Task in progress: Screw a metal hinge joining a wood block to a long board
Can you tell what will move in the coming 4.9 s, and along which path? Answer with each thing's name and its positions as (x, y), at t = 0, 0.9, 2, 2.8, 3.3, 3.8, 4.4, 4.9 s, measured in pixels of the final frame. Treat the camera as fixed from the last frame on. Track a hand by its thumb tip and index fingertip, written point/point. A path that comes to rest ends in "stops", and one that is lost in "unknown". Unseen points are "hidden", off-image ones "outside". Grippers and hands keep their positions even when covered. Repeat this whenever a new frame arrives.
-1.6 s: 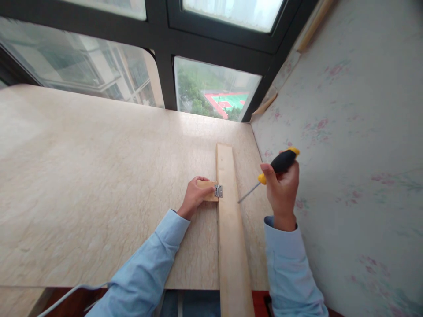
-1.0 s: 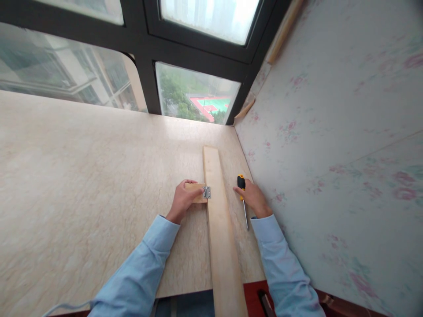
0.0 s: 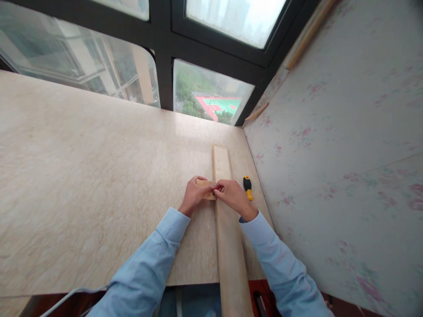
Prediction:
yellow and black screwdriver: (249, 190) (249, 190) (249, 190) (250, 192) (280, 173) (258, 173) (255, 174) (253, 174)
right hand: (216, 190)/(214, 192) (218, 190)/(214, 189) (216, 194)/(211, 194) (246, 192)/(248, 189) (264, 181)/(265, 173) (241, 181)/(243, 174) (238, 184)/(236, 177) (236, 184)/(240, 169)

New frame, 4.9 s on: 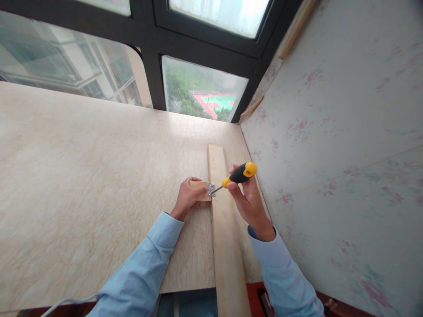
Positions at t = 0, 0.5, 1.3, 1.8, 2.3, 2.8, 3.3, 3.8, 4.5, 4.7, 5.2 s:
right hand: (228, 185)/(232, 169) (225, 184)/(242, 160) (233, 187)/(247, 158) (234, 187)/(248, 157) (230, 187)/(245, 156) (226, 190)/(246, 156) (228, 188)/(247, 157) (229, 187)/(242, 158) (223, 184)/(237, 160) (221, 184)/(234, 166) (215, 188)/(230, 163)

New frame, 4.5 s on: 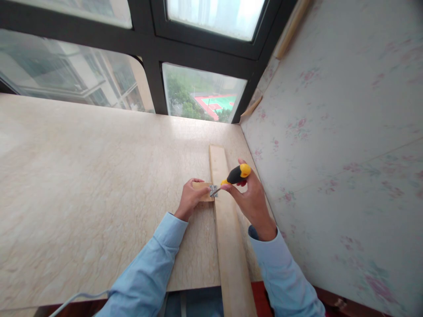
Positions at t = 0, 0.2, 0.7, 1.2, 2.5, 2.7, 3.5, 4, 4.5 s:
yellow and black screwdriver: (232, 178) (232, 174) (229, 176) (231, 176) (227, 184) (229, 182) (234, 179) (264, 195) (259, 199)
small wood block: (204, 192) (203, 192) (204, 192) (204, 192) (203, 192) (203, 192) (203, 192) (203, 191) (215, 185)
left hand: (212, 188)/(203, 183) (212, 188)/(203, 183) (212, 188)/(203, 183) (212, 188)/(203, 183) (212, 188)/(203, 183) (212, 188)/(203, 183) (212, 188)/(203, 183) (209, 188)/(201, 181) (218, 190)/(214, 182)
right hand: (224, 184)/(237, 161) (222, 184)/(234, 166) (217, 188)/(230, 164) (225, 181)/(233, 164) (226, 191)/(232, 166) (220, 189)/(233, 165) (230, 182)/(239, 162) (260, 188)/(264, 177) (253, 197)/(255, 191)

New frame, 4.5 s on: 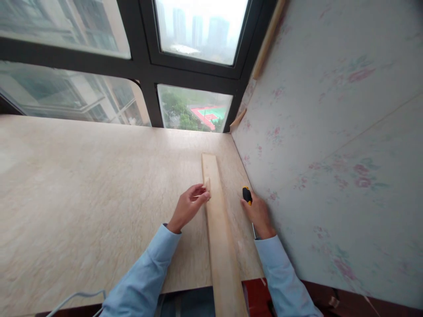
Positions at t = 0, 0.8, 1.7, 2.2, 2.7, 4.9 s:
small wood block: (206, 189) (215, 194) (215, 191) (199, 195) (195, 197) (194, 199)
left hand: (208, 193)/(205, 186) (227, 212)/(228, 208) (227, 201)/(225, 193) (197, 188)/(195, 179) (189, 188)/(186, 182) (188, 204)/(185, 198)
right hand: (243, 200)/(245, 194) (244, 200)/(249, 194) (251, 211)/(251, 202) (235, 223)/(233, 210) (222, 229)/(224, 215) (214, 226)/(227, 201)

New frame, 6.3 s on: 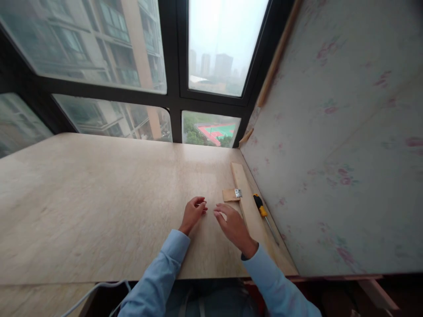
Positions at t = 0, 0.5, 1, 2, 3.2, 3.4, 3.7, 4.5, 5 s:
left hand: (207, 203)/(205, 200) (187, 205)/(186, 212) (184, 209)/(186, 207) (185, 211)/(183, 219) (186, 213)/(188, 218) stops
right hand: (216, 212)/(212, 209) (191, 204)/(190, 213) (193, 205)/(191, 215) (191, 207)/(191, 215) (244, 221)/(249, 210) (243, 224)/(250, 210) (244, 226)/(248, 212) (243, 219)/(249, 207) (244, 216)/(251, 204)

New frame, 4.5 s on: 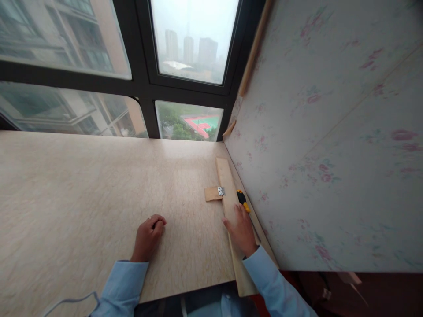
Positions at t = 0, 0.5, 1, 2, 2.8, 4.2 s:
long wooden board: (233, 217) (233, 219) (218, 216) (136, 235) (132, 235) (136, 234)
small wood block: (211, 194) (212, 194) (193, 190) (113, 206) (109, 205) (109, 207)
small metal hinge: (221, 191) (221, 191) (204, 186) (127, 202) (123, 203) (123, 201)
left hand: (160, 222)/(164, 226) (161, 223)/(165, 226) (162, 222)/(165, 221) (124, 211)/(122, 208) (118, 209)/(118, 205) (118, 204)/(121, 205)
right hand: (226, 219)/(232, 206) (227, 216)/(234, 202) (211, 216)/(220, 199) (133, 232)/(143, 210) (129, 237)/(138, 213) (122, 207)/(119, 210)

